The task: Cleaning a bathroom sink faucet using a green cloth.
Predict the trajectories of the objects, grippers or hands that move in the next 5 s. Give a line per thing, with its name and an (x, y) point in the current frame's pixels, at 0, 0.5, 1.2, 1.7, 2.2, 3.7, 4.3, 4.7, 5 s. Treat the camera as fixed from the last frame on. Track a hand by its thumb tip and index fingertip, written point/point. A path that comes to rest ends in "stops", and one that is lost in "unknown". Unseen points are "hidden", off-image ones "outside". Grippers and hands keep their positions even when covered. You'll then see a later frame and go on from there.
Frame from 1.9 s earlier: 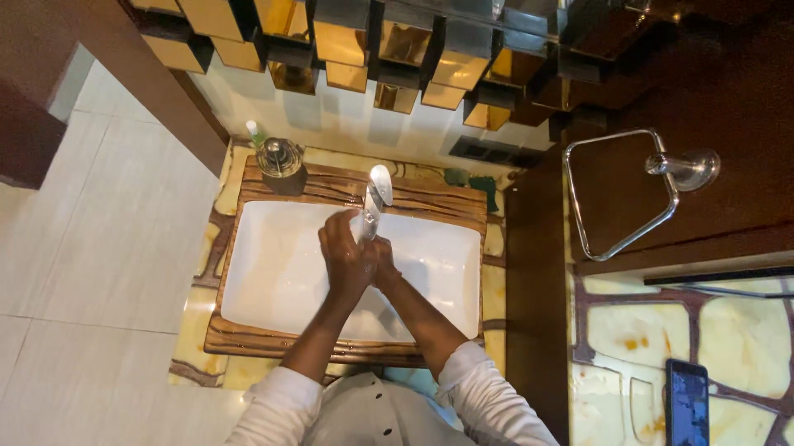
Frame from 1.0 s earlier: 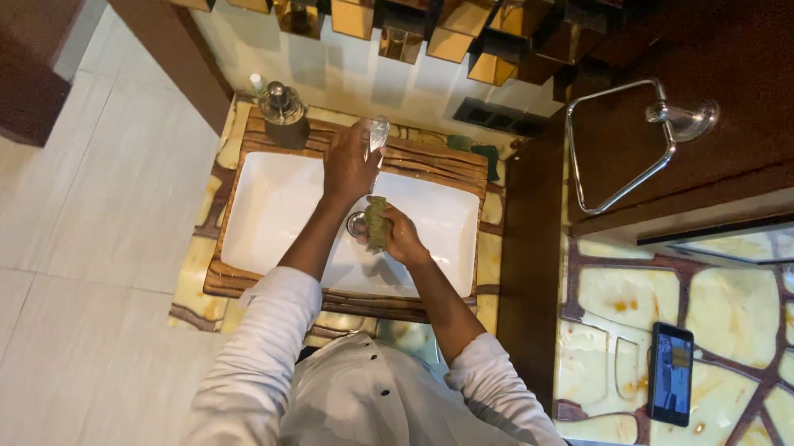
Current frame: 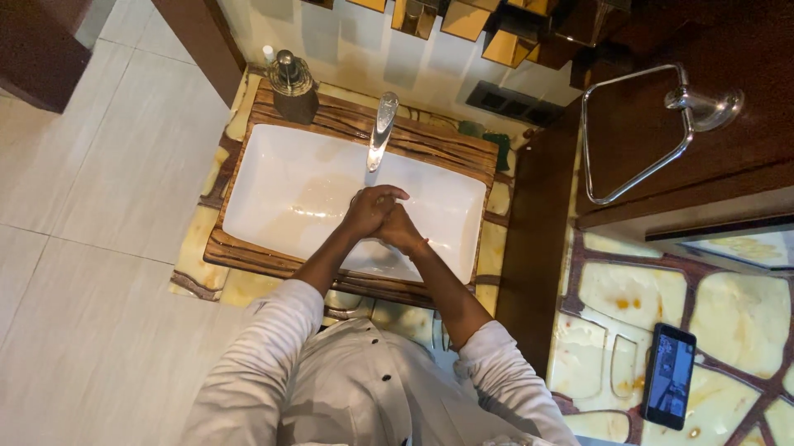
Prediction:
olive green cloth: hidden hidden (395, 204) hidden hidden hidden hidden (377, 206) (397, 200)
left hand: (395, 201)/(404, 196) (402, 193)/(408, 201) (401, 158)/(407, 172) (405, 157)/(402, 180) (417, 164)/(411, 182) (391, 169)/(380, 208) (398, 169)/(391, 207) (380, 157)/(386, 180) (342, 186)/(348, 173)
right hand: (357, 231)/(361, 210) (371, 208)/(372, 195) (368, 208)/(374, 204) (370, 210)/(375, 198) (372, 210)/(372, 203) (350, 229)/(352, 219) (370, 226)/(370, 226) (366, 213)/(369, 215) (366, 222)/(367, 220)

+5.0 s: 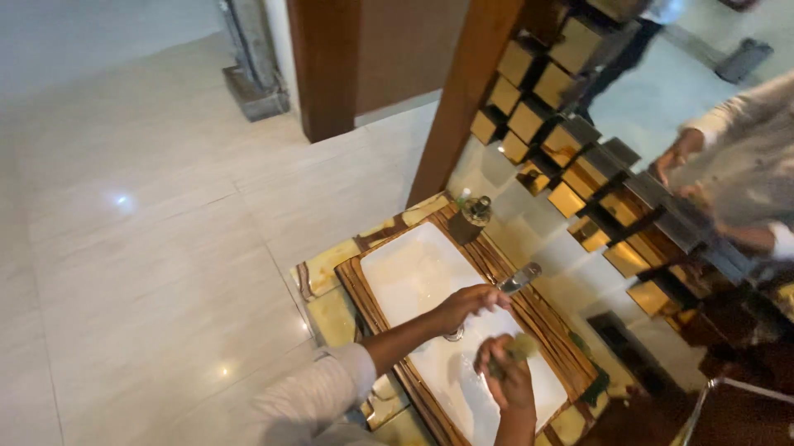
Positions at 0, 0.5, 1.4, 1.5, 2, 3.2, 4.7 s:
olive green cloth: (516, 352) (516, 364) (260, 268) (250, 265) (258, 252) (282, 131) (473, 121)
left hand: (493, 310)/(499, 307) (421, 355)/(428, 335) (260, 258)/(267, 255) (250, 255)/(257, 251) (258, 244)/(267, 237) (281, 124)/(285, 135) (466, 99)/(460, 98)
right hand: (483, 347)/(483, 347) (490, 373)/(485, 354) (313, 300)/(312, 290) (332, 293)/(331, 287) (351, 262)/(359, 249) (288, 127)/(295, 128) (483, 120)/(481, 121)

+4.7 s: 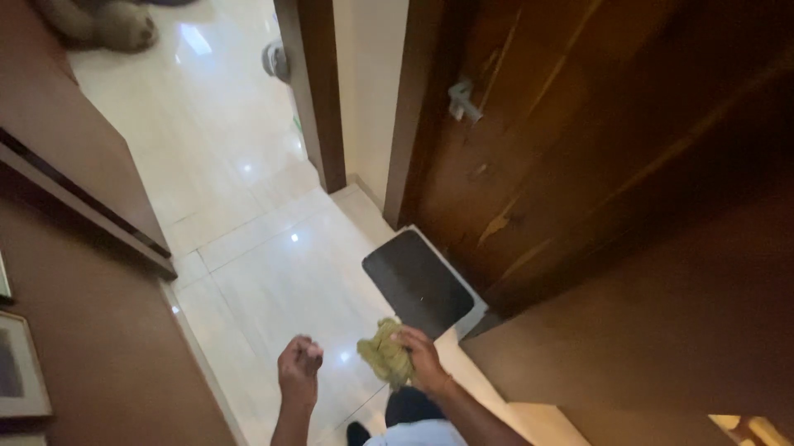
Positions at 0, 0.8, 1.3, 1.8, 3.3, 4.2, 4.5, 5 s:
olive green cloth: (387, 353) (360, 248) (366, 205) (369, 210) (364, 310) (348, 431) outside outside
right hand: (394, 335)/(380, 330) (362, 236)/(360, 233) (366, 209)/(370, 197) (355, 203)/(344, 218) (359, 335)/(356, 346) outside outside outside

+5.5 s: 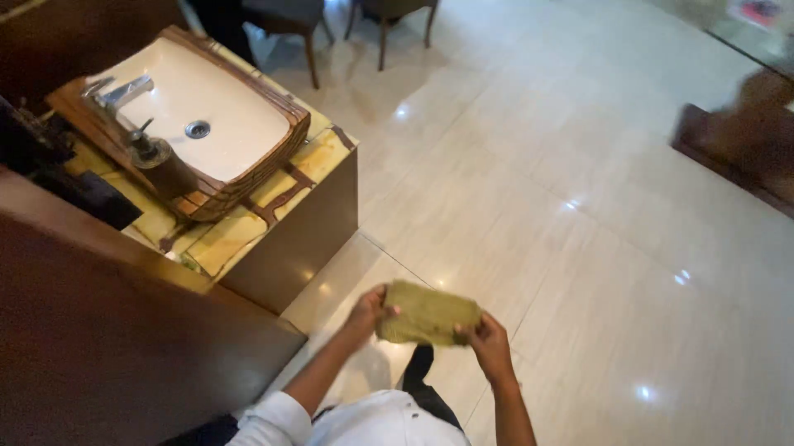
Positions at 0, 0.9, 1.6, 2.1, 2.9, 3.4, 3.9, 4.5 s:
olive green cloth: (428, 315) (396, 53) outside outside outside outside (140, 18) (142, 65)
chrome faucet lever: (99, 88) (99, 88) (99, 88) (99, 88) (99, 88) (99, 88) (99, 88) (66, 75)
left hand: (398, 315)/(403, 300) (395, 82)/(404, 69) outside outside outside outside (125, 7)/(105, 8) (122, 56)/(70, 42)
right hand: (458, 332)/(460, 319) (429, 85)/(419, 91) outside outside outside outside outside/(110, 31) (91, 48)/(114, 82)

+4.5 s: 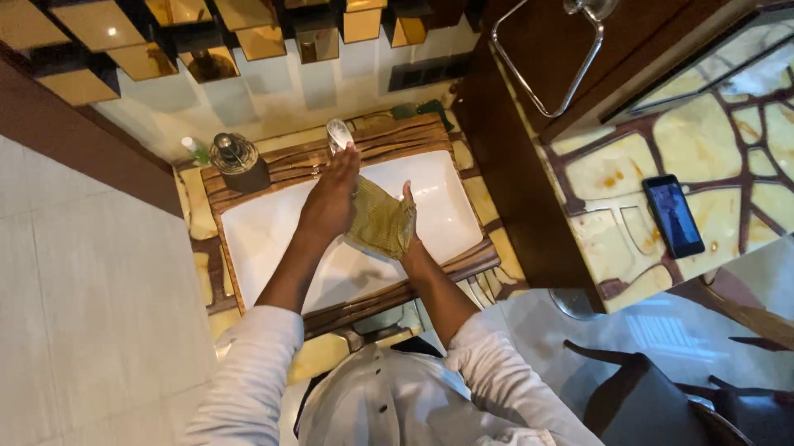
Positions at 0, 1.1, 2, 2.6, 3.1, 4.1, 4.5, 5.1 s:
olive green cloth: (380, 219) (361, 216) (361, 209) (360, 215) (351, 219) (349, 226) (361, 227) (370, 226)
chrome faucet lever: (339, 135) (327, 153) stops
left hand: (342, 194)/(354, 148) (328, 192)/(340, 156) (349, 221)/(338, 219) (349, 228)/(351, 220) (357, 230)/(337, 202) (344, 218)/(348, 208) (355, 228)/(341, 216) (345, 194)/(360, 207)
right hand: (411, 177)/(354, 181) (363, 181)/(338, 183) (365, 181)/(341, 185) (367, 182)/(351, 187) (351, 195)/(345, 201) (353, 218)/(343, 203) (363, 208)/(348, 206) (356, 192)/(344, 202)

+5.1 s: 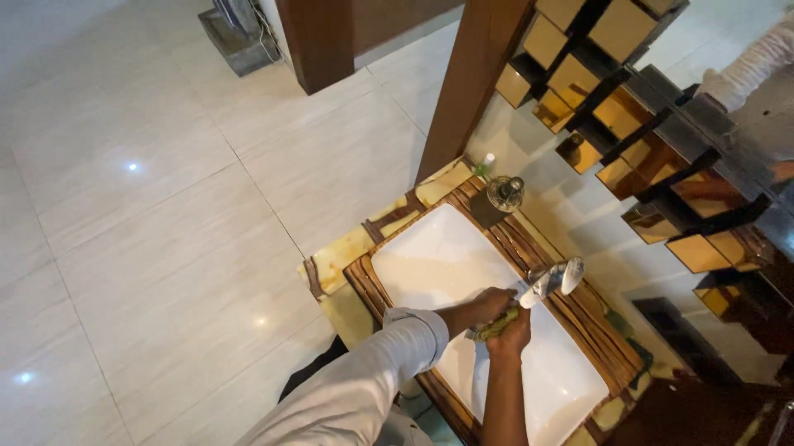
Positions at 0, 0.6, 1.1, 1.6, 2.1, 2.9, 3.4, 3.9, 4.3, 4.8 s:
olive green cloth: (496, 325) (482, 312) (470, 302) (477, 304) (481, 306) hidden hidden (469, 314) (473, 313) (478, 312)
left hand: (514, 290)/(506, 308) (492, 287)/(496, 294) (481, 278)/(485, 293) (487, 293)/(475, 286) (486, 274)/(470, 287) (494, 276)/(490, 284) (499, 290)/(489, 290) (489, 294)/(481, 293) (505, 288)/(504, 298) (506, 293)/(488, 281)
right hand: (526, 301)/(512, 293) (498, 290)/(489, 291) (505, 289)/(491, 278) (501, 295)/(503, 297) (491, 300)/(493, 300) (501, 289)/(493, 276) (481, 296)/(475, 304) (487, 295)/(481, 302) (501, 291)/(496, 298) (506, 294)/(491, 282)

